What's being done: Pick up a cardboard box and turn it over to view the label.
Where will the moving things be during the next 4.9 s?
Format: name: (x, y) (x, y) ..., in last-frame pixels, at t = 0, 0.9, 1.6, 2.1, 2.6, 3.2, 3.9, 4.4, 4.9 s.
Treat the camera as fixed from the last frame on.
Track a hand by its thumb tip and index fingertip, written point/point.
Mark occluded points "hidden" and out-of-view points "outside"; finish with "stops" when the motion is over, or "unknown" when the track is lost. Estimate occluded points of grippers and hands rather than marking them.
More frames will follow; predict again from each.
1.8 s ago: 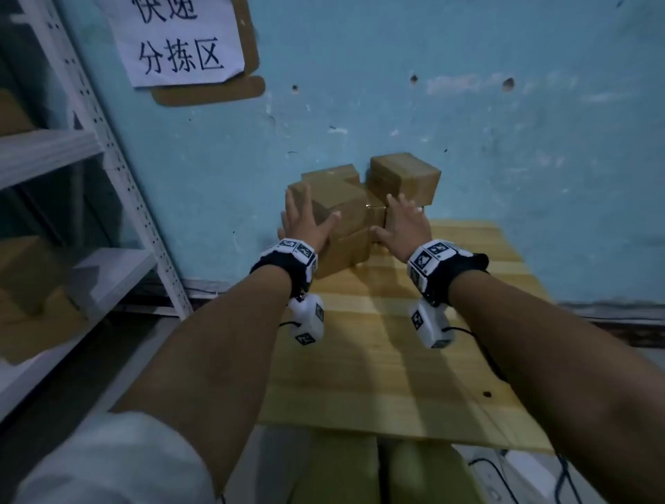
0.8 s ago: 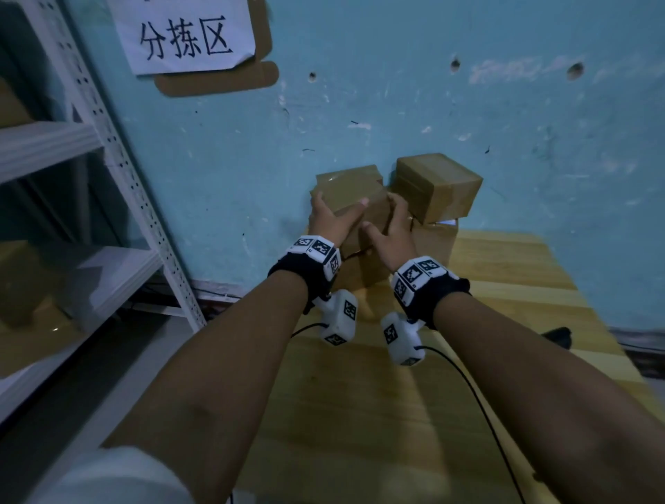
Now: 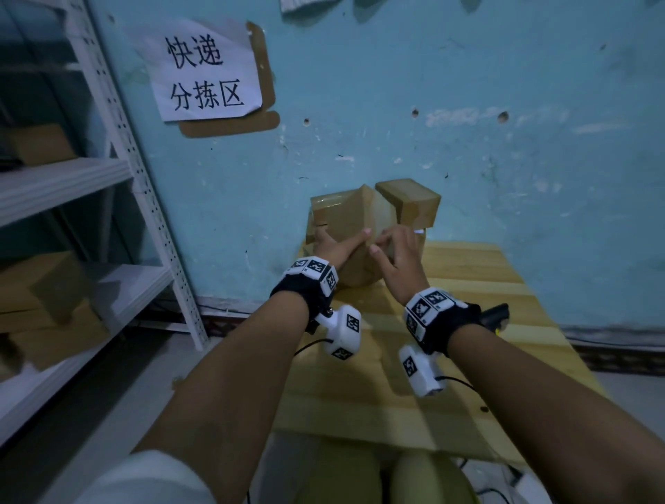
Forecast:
cardboard box with white label: (353, 223) (386, 289) (380, 292) (381, 287) (372, 291) (380, 305) (386, 310) (388, 319) (382, 315)
left hand: (367, 229)/(325, 228) (381, 301)/(350, 286) (394, 314)/(344, 274) (409, 308)/(354, 279) (403, 310)/(340, 279) (377, 306)/(340, 287) (351, 317)/(309, 297) (385, 309)/(345, 255) (379, 334)/(348, 277)
right hand: (371, 247)/(376, 247) (389, 300)/(409, 279) (381, 319)/(406, 287) (378, 318)/(400, 299) (373, 326)/(394, 294) (409, 315)/(403, 315) (399, 326)/(428, 303) (401, 313)/(412, 271) (392, 305)/(396, 265)

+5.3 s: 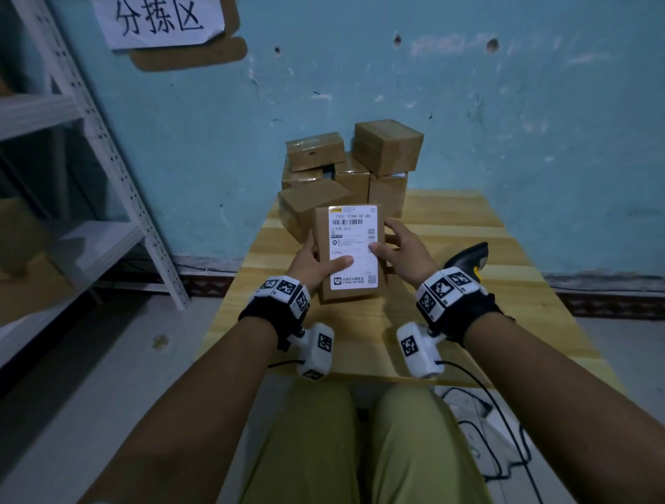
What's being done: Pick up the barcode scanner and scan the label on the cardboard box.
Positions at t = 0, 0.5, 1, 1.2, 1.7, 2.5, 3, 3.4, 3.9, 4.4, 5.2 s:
cardboard box with white label: (350, 251) (352, 250) (352, 248) (351, 247) (349, 246) (339, 245) stops
black barcode scanner: (470, 262) (468, 266) (470, 279) (465, 279) (434, 249) (359, 284) (352, 292) (347, 286) (343, 284) (346, 283) (341, 282)
left hand: (351, 263)/(331, 232) (351, 260)/(330, 233) (349, 256)/(333, 234) (350, 257)/(332, 235) (351, 256)/(329, 233) (348, 254)/(324, 234) (352, 256)/(319, 231) (357, 253)/(322, 235) (352, 254)/(321, 233) (349, 254)/(324, 234) (350, 254)/(316, 232)
right hand: (369, 246)/(376, 219) (430, 273)/(438, 258) (459, 299)/(483, 280) (452, 299)/(472, 291) (413, 251)/(425, 249) (353, 267)/(360, 268) (347, 276)/(351, 274) (346, 271)/(351, 268) (342, 273)/(349, 269) (344, 276)/(350, 268) (341, 268)/(346, 275)

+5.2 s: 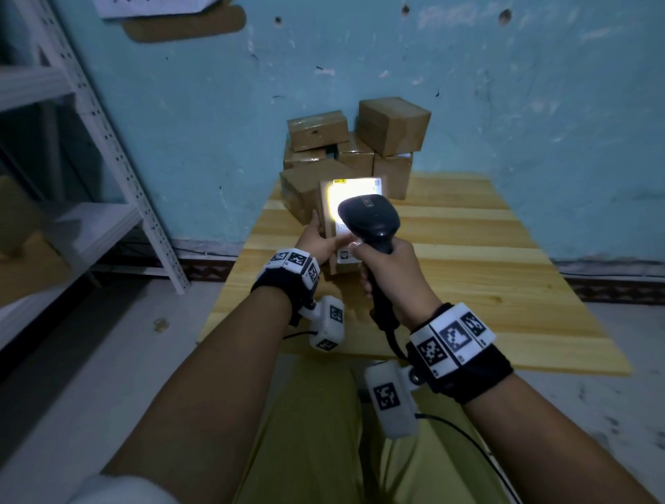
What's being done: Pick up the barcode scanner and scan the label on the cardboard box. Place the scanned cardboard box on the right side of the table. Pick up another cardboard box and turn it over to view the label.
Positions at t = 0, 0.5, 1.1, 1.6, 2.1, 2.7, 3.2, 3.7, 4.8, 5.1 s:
cardboard box with white label: (341, 222) (339, 223) (357, 219) (418, 192) (516, 210) (529, 218) (534, 218) (521, 218) stops
cardboard box with white label: (304, 187) (304, 187) (304, 187) (304, 187) (304, 187) (304, 187) (304, 187) (304, 187) (321, 193) (320, 196)
black barcode scanner: (375, 239) (375, 240) (419, 226) (470, 215) (574, 225) (575, 229) (595, 218) (525, 176) (384, 187) (370, 181)
left hand: (356, 235)/(321, 213) (352, 235)/(322, 210) (363, 226)/(326, 211) (421, 187)/(371, 185) (521, 196)/(489, 217) (529, 200)/(502, 225) (505, 200)/(484, 220) (395, 200)/(391, 211) (305, 183)/(273, 167) (292, 178)/(262, 177)
right hand: (349, 247)/(355, 253) (352, 250)/(360, 259) (390, 216)/(397, 215) (445, 200)/(452, 202) (553, 208)/(563, 216) (556, 214)/(569, 222) (568, 199)/(592, 211) (495, 167)/(511, 173) (368, 182)/(369, 180) (354, 175)/(356, 170)

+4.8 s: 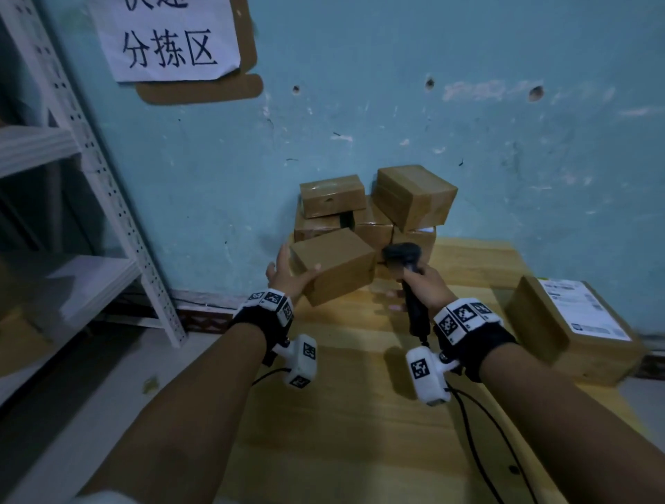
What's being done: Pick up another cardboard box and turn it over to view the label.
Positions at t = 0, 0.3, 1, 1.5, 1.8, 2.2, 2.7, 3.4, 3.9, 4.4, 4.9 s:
cardboard box with white label: (334, 265) (332, 265) (335, 258) (351, 275) (351, 284) (350, 285) (351, 299) (353, 297) (362, 305) (368, 287) (364, 282)
black barcode scanner: (409, 279) (392, 266) (390, 260) (416, 278) (425, 295) (440, 306) (438, 306) (430, 315) (431, 312) (441, 308) (444, 315)
left hand: (318, 266)/(283, 243) (304, 256)/(270, 250) (328, 279)/(289, 243) (347, 322)/(304, 263) (348, 342)/(298, 271) (345, 355)/(291, 286) (344, 344)/(310, 310) (328, 299)/(323, 312) (353, 297)/(325, 301) (362, 298)/(329, 291) (345, 310)/(346, 293)
right hand: (391, 272)/(391, 268) (374, 260)/(376, 251) (370, 265)/(387, 240) (392, 280)/(413, 253) (398, 295)/(420, 265) (410, 302)/(431, 281) (407, 307)/(425, 279) (406, 310)/(411, 286) (406, 309)/(411, 283) (420, 309)/(425, 277) (423, 304)/(424, 290)

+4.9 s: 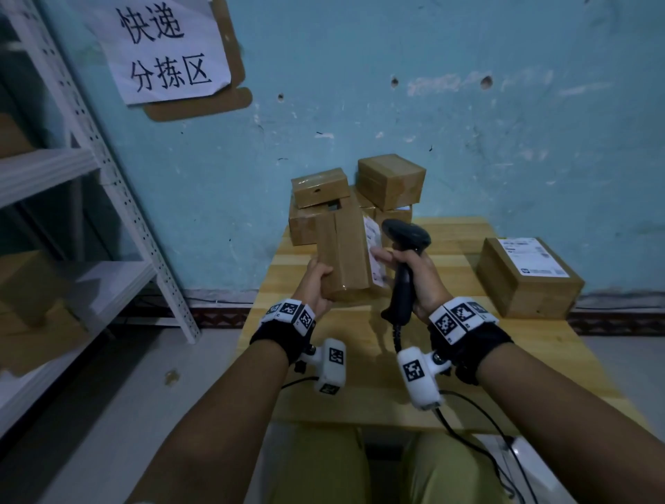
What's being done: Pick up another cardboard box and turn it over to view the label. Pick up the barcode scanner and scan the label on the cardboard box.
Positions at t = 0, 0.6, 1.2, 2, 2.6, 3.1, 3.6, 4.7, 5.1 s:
cardboard box with white label: (349, 254) (346, 259) (349, 268) (349, 263) (343, 263) stops
black barcode scanner: (404, 260) (393, 266) (399, 271) (404, 267) (374, 268) (365, 279) stops
left hand: (331, 270)/(332, 259) (358, 273)/(311, 254) (335, 292)/(328, 276) (350, 276)/(339, 266) (351, 281)/(332, 265) (355, 280)/(331, 264) (352, 284)/(331, 265) (351, 283)/(330, 266) (346, 282)/(325, 261)
right hand: (388, 254)/(387, 242) (374, 265)/(375, 243) (385, 268)/(388, 251) (388, 264)/(391, 254) (359, 265)/(362, 277) (350, 275)/(351, 284) (347, 277)/(348, 284) (348, 279)/(353, 278) (346, 281)/(349, 283)

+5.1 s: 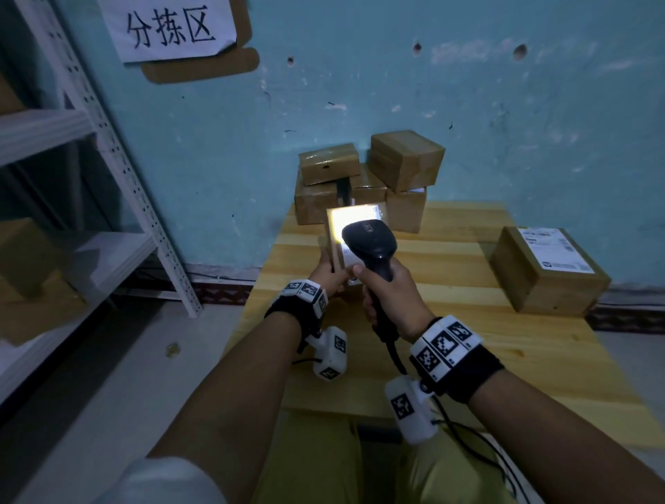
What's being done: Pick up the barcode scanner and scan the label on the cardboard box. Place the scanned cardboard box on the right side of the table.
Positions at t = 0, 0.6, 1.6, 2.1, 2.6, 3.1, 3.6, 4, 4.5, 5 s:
cardboard box with white label: (349, 245) (350, 246) (403, 234) (484, 257) (538, 216) (612, 207) (594, 227) (624, 223) (622, 222) (582, 224)
black barcode scanner: (376, 265) (375, 266) (455, 253) (527, 268) (581, 229) outside outside (660, 270) (656, 272) outside
left hand: (354, 267)/(332, 244) (355, 269)/(335, 245) (396, 247)/(369, 240) (466, 252)/(433, 259) (521, 209)/(478, 230) (587, 193)/(527, 212) (574, 209)/(517, 229) (576, 210)/(565, 227) (566, 202)/(552, 224) (447, 187)/(447, 193)
right hand: (355, 267)/(359, 269) (356, 268)/(361, 266) (430, 245)/(437, 249) (497, 261)/(507, 258) (554, 223)/(562, 222) (641, 204)/(645, 203) (655, 228)/(662, 224) (639, 248)/(633, 255) (634, 251)/(623, 254) (635, 144)/(647, 146)

